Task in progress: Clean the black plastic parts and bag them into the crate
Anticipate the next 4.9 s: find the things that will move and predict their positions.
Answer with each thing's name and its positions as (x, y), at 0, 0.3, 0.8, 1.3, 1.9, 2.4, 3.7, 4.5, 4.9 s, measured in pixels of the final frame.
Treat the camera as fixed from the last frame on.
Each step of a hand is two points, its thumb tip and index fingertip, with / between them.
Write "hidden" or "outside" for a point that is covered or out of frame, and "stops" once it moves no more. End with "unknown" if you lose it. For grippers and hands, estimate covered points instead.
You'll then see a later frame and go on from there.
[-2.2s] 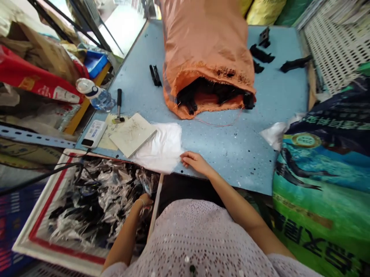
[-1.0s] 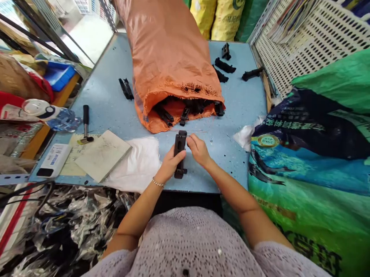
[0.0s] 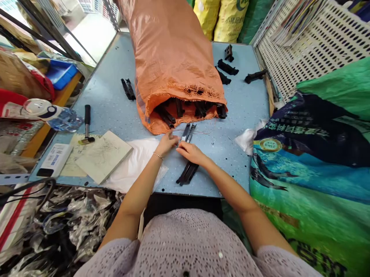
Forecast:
black plastic part: (187, 135) (191, 137) (177, 160) (178, 156) (186, 168) stops
black plastic part: (166, 117) (166, 117) (166, 117) (166, 117) (161, 122) (163, 140) (187, 173) stops
black plastic part: (179, 109) (179, 109) (179, 109) (179, 109) (179, 109) (179, 109) (171, 143) (176, 166) (176, 171)
black plastic part: hidden hidden hidden hidden hidden (199, 110) (199, 110) (203, 112) (204, 120)
left hand: (176, 138)/(174, 133) (184, 140)/(184, 141) (179, 150)/(169, 135) (182, 155)/(174, 142) (164, 132)/(159, 128) (149, 129)/(160, 129) (172, 141)/(170, 133) (174, 164)/(171, 155) (179, 160)/(174, 151)
right hand: (176, 146)/(177, 149) (187, 133)/(192, 125) (174, 136)/(178, 139) (169, 133)/(170, 134) (166, 122)/(168, 120) (166, 131)/(166, 144) (174, 149)/(176, 146) (192, 118)/(195, 115) (211, 120)/(208, 122)

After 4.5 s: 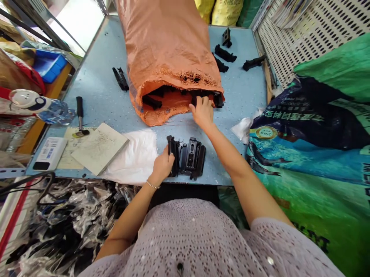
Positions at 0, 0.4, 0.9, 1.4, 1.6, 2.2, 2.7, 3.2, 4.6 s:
black plastic part: (191, 156) (191, 156) (191, 156) (193, 156) (199, 151) (194, 152) stops
black plastic part: (183, 158) (183, 158) (183, 158) (183, 158) (194, 160) (192, 159) stops
black plastic part: (173, 155) (173, 159) (172, 159) (172, 158) (183, 157) (168, 168) stops
black plastic part: (198, 99) (199, 106) (178, 155) (157, 161) (174, 162) (170, 146) (133, 144) (141, 144) hidden
left hand: (170, 153)/(168, 145) (175, 149)/(170, 141) (174, 142)/(179, 148) (159, 149)/(162, 154) (168, 150)/(172, 155) (145, 153)/(146, 155) (131, 161)/(134, 161) (122, 162)/(130, 156) (71, 186)/(65, 193)
right hand: (188, 107)/(191, 104) (207, 107)/(204, 109) (177, 134)/(180, 134) (186, 165)/(185, 157) (199, 158)/(196, 148) (180, 155)/(177, 150) (141, 150)/(143, 154) (151, 151)/(150, 155) (150, 180)/(147, 179)

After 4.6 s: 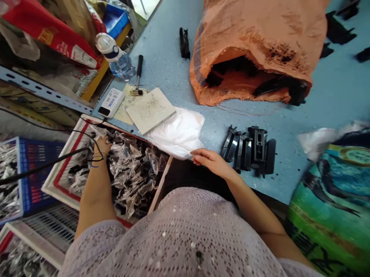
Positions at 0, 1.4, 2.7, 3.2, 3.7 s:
black plastic part: (231, 145) (195, 138) (157, 158) hidden hidden
clear plastic bag: (178, 132) (181, 133) (155, 154) hidden hidden
left hand: (118, 137)/(112, 141) (176, 131)/(178, 122) (160, 177)/(165, 171) (149, 160)/(144, 164) (184, 132)/(181, 131)
right hand: (193, 158)/(187, 155) (200, 142)/(194, 141) (181, 170)/(173, 161) (238, 160)/(245, 158) unknown

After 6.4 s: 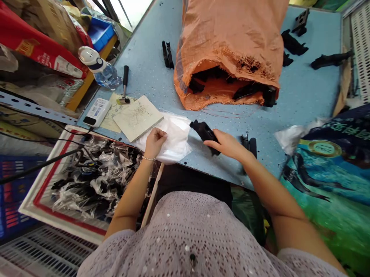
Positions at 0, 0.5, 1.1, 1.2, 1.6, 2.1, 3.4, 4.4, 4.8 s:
black plastic part: (250, 148) (250, 148) (250, 148) (250, 148) (250, 148) (250, 148) (250, 148) (250, 148) (248, 156)
black plastic part: (205, 136) (185, 144) (177, 156) (179, 157) (177, 158) (183, 147) (185, 142) hidden hidden
clear plastic bag: (170, 137) (168, 135) (153, 134) (153, 132) (147, 143) (151, 131) (183, 137) hidden hidden
left hand: (163, 137)/(162, 137) (164, 142)/(171, 131) (158, 151)/(160, 132) (158, 152)/(163, 134) (156, 156)/(161, 138) (155, 142)/(153, 129) (179, 156)/(190, 143) unknown
right hand: (203, 141)/(203, 141) (177, 143)/(184, 128) (176, 146)/(176, 136) (175, 147)/(177, 134) (174, 150)/(177, 132) (187, 151)/(183, 136) (190, 144)/(188, 137) (178, 161)/(176, 159) (243, 151)/(234, 143)

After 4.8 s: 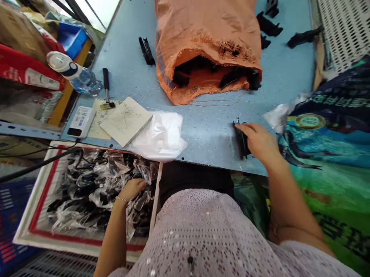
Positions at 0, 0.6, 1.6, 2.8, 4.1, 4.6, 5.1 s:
black plastic part: (242, 140) (206, 126) (172, 112) (166, 129) hidden hidden hidden
orange woven sack: (208, 40) (208, 40) (208, 40) (208, 40) (208, 40) (208, 40) outside
clear plastic bag: (161, 136) (161, 136) (163, 136) (165, 126) hidden hidden hidden
left hand: (148, 178)/(146, 182) (188, 145)/(183, 135) (162, 130)/(155, 131) (170, 152)/(170, 134) unknown
right hand: (236, 136)/(227, 130) (213, 134)/(214, 132) (171, 119)/(173, 118) (168, 148)/(164, 131) (183, 142)/(182, 142) (193, 135)/(189, 134) unknown

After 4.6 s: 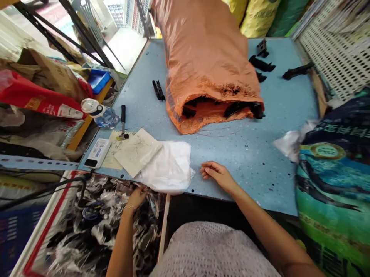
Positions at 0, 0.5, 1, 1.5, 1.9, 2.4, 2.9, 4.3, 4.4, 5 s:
black plastic part: hidden hidden hidden (213, 151) (214, 144) (233, 180) (221, 173) (235, 186) stops
black plastic part: hidden hidden hidden (221, 139) (221, 135) (221, 135) (221, 135) (209, 168) (205, 166) (207, 174)
black plastic part: hidden hidden hidden (240, 138) (252, 143) stops
orange woven sack: (208, 62) (213, 46) (215, 47) (232, 83) stops
left hand: (150, 193)/(150, 190) (191, 84)/(188, 84) (200, 96)/(191, 94) (215, 131)/(216, 122) (209, 153)/(198, 137) (227, 189)/(218, 163) (214, 170)/(207, 159) (208, 161)/(204, 153) (204, 158)/(202, 153) (205, 167)/(199, 160)

